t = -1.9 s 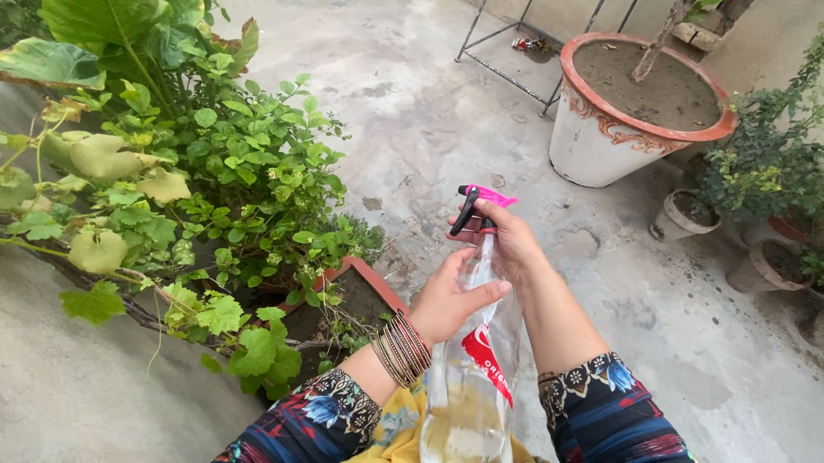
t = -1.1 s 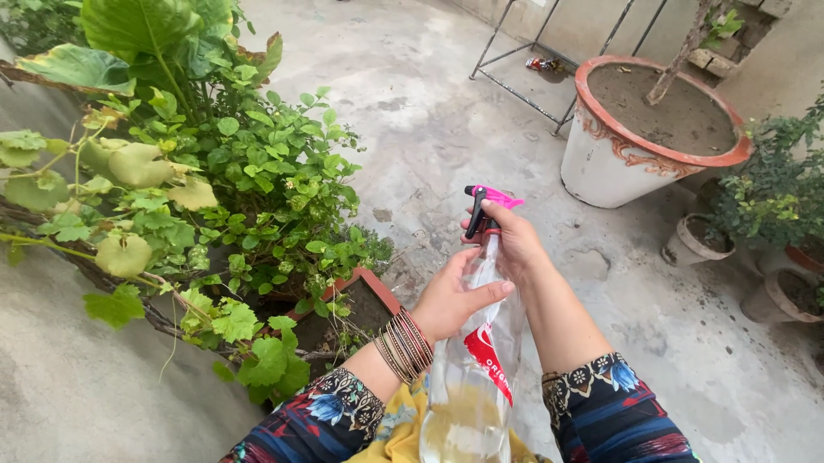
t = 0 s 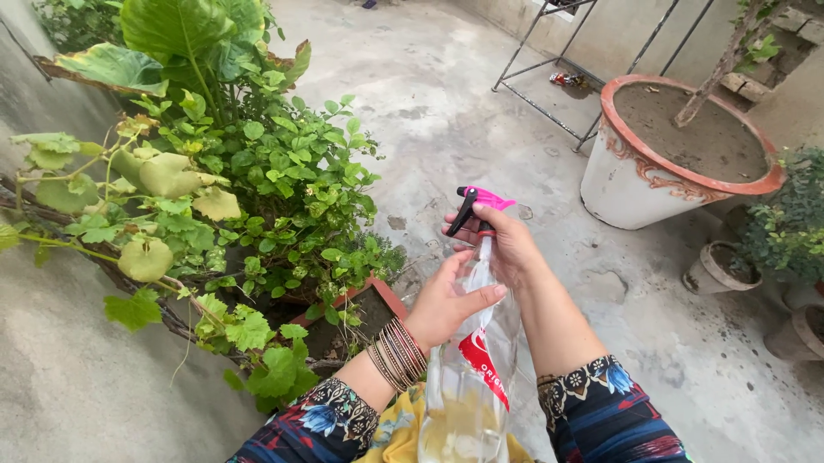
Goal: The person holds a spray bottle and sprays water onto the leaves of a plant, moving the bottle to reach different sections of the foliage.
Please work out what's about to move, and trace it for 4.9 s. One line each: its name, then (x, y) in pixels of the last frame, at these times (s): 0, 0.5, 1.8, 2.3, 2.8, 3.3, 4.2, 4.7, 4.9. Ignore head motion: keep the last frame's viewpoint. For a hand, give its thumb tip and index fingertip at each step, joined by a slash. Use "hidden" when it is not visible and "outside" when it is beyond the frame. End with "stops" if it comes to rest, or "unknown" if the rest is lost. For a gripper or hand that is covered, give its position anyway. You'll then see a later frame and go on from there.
clear spray bottle with pink nozzle: (472, 343) (461, 333) (461, 359) (465, 372) (468, 384) (460, 377) (428, 333) (414, 320) (410, 315)
left hand: (498, 292)/(474, 251) (484, 281)/(465, 244) (478, 306)/(445, 269) (491, 320)/(459, 281) (500, 333)/(464, 287) (488, 332)/(449, 285) (441, 277)/(409, 246) (421, 264)/(398, 237) (416, 261)/(386, 235)
right hand: (480, 205)/(464, 202) (462, 200)/(453, 206) (449, 222)/(433, 223) (461, 236)/(450, 244) (474, 242)/(454, 241) (461, 236)/(445, 243) (412, 195)/(395, 200) (385, 189)/(374, 196) (378, 183)/(367, 193)

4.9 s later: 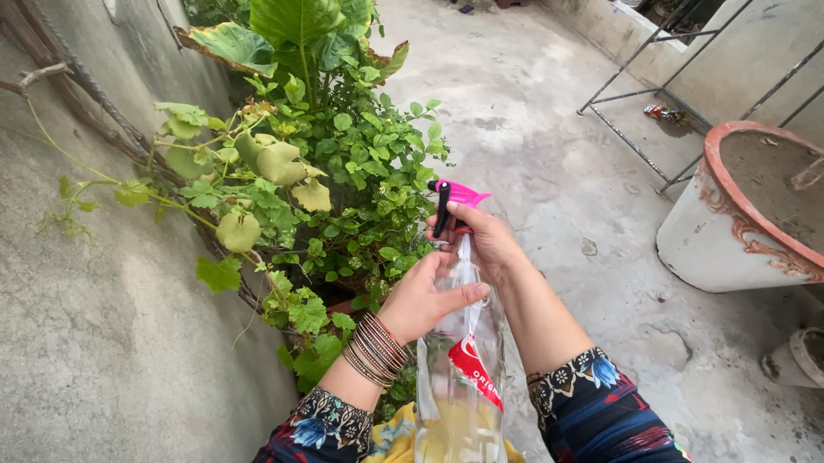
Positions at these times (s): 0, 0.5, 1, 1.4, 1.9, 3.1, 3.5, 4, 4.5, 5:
clear spray bottle with pink nozzle: (461, 342) (454, 338) (452, 338) (451, 340) (451, 342) (465, 357) (470, 378) (476, 382) (477, 384) (480, 410)
left hand: (482, 292)/(452, 257) (472, 289)/(445, 259) (472, 291)/(440, 264) (471, 299)/(435, 263) (472, 301)/(435, 265) (491, 323)/(451, 274) (504, 344)/(460, 283) (509, 345)/(460, 281) (512, 349)/(461, 285) (521, 374)/(466, 302)
right hand: (454, 203)/(440, 210) (439, 201)/(423, 208) (436, 201)/(416, 206) (433, 204)/(415, 213) (434, 208)/(417, 214) (456, 210)/(440, 212) (471, 222)/(444, 219) (473, 221)/(444, 218) (473, 224)/(451, 225) (479, 244)/(454, 243)

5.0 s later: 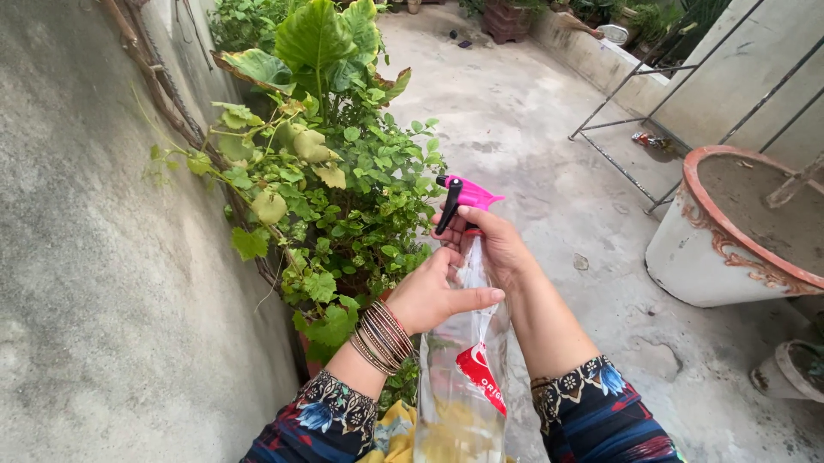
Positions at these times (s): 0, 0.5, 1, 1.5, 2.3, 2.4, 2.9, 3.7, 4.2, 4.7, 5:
clear spray bottle with pink nozzle: (466, 342) (470, 357) (468, 372) (458, 393) (436, 406) (433, 404) (430, 399) (438, 412) (468, 415) (518, 422) (522, 434)
left hand: (496, 299)/(455, 259) (500, 315)/(460, 274) (496, 327)/(463, 289) (475, 338)/(461, 306) (434, 354)/(425, 312) (433, 354)/(425, 312) (429, 347)/(421, 306) (438, 358)/(431, 315) (469, 365)/(454, 322) (520, 378)/(497, 336) (523, 384)/(492, 340)
right hand: (465, 209)/(445, 211) (472, 218)/(447, 216) (467, 233)/(451, 234) (450, 250)/(427, 243) (422, 261)/(402, 258) (421, 260)/(405, 259) (417, 255)/(393, 252) (429, 262)/(407, 258) (454, 265)/(441, 264) (484, 279)/(466, 282) (491, 292)/(466, 296)

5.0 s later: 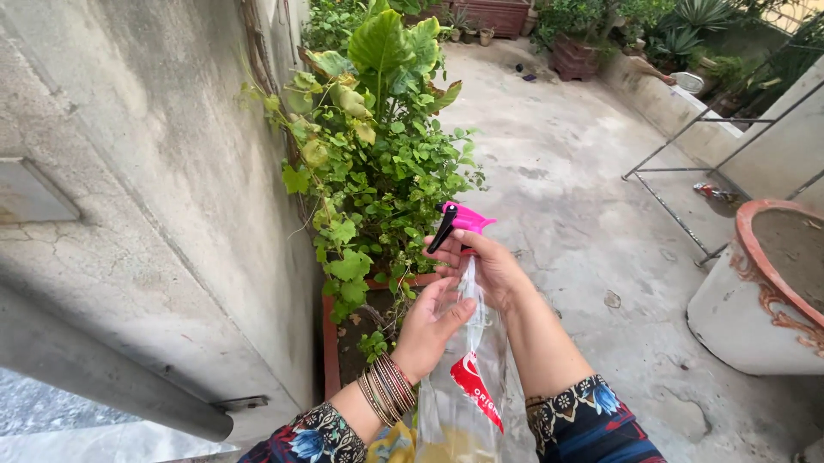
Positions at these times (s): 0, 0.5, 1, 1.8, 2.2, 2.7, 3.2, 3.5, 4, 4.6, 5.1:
clear spray bottle with pink nozzle: (463, 352) (469, 357) (478, 368) (477, 379) (482, 382) stops
left hand: (468, 303)/(457, 278) (472, 308)/(465, 285) (483, 316)/(474, 293) (480, 330)/(472, 307) (487, 332)/(479, 309) (489, 337)/(478, 310) (487, 336)/(479, 312) (485, 334)/(474, 310) (487, 336)/(480, 316) (487, 339)/(477, 316) (484, 339)/(473, 314)
right hand: (459, 230)/(440, 234) (463, 239)/(449, 238) (477, 246)/(461, 247) (479, 260)/(470, 262) (486, 257)/(464, 261) (481, 254)/(458, 254) (482, 259)/(459, 259) (479, 254)/(465, 260) stops

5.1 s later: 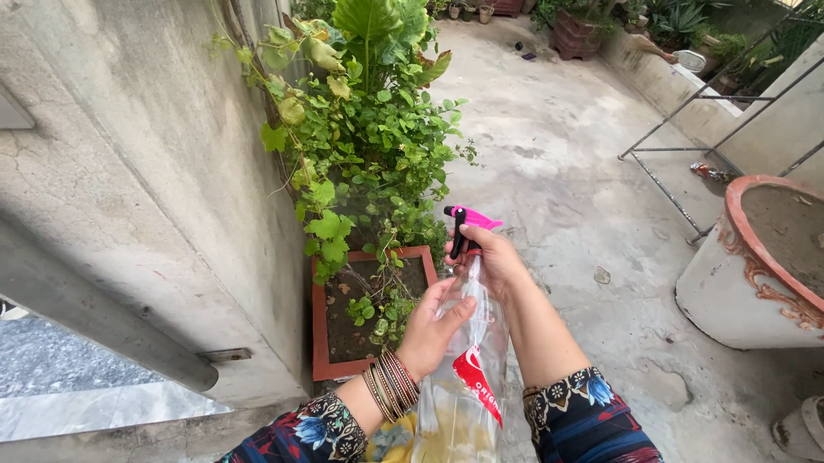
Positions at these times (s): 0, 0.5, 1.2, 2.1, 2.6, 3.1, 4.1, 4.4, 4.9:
clear spray bottle with pink nozzle: (463, 351) (463, 351) (462, 352) (469, 323) (467, 328) (479, 327) (454, 260) (446, 241) (437, 225)
left hand: (468, 302)/(460, 280) (469, 303)/(462, 282) (466, 303)/(457, 281) (495, 239)/(504, 260) (489, 253)/(497, 260) (502, 252)/(508, 263) (473, 195)/(482, 207) (467, 178)/(472, 194) (462, 166)/(467, 181)
right hand: (466, 226)/(453, 232) (466, 226)/(449, 228) (465, 225)/(443, 229) (476, 198)/(456, 199) (470, 210)/(455, 212) (484, 208)/(463, 205) (461, 163)/(446, 161) (459, 146)/(448, 151) (453, 128)/(436, 127)

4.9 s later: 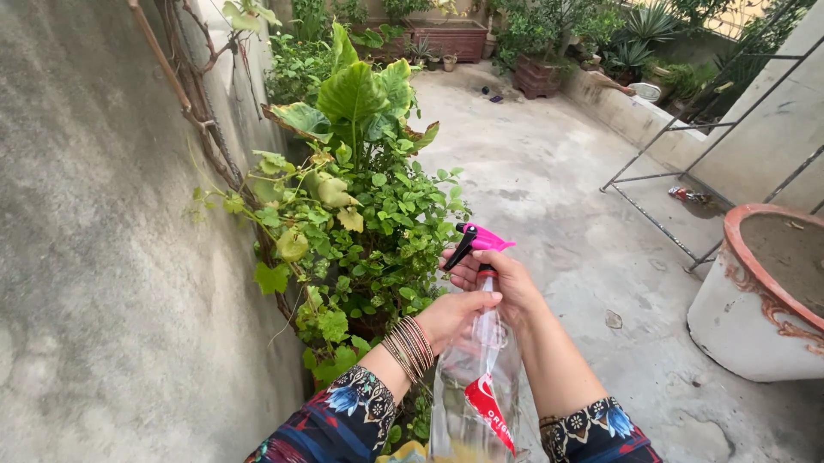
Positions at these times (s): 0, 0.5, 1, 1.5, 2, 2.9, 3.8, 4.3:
clear spray bottle with pink nozzle: (478, 367) (468, 341) (455, 322) (445, 302) (443, 300) (423, 282) (426, 282) (435, 294)
left hand: (496, 296)/(501, 306) (482, 274)/(486, 283) (465, 258)/(471, 267) (455, 242)/(460, 252) (449, 238)/(459, 242) (426, 223)/(435, 231) (429, 223)/(438, 230) (439, 234)/(445, 244)
right hand: (477, 252)/(457, 247) (467, 237)/(450, 234) (454, 227)/(440, 225) (443, 210)/(428, 211) (438, 212)/(428, 217) (413, 194)/(399, 197) (415, 193)/(400, 195) (427, 210)/(420, 215)

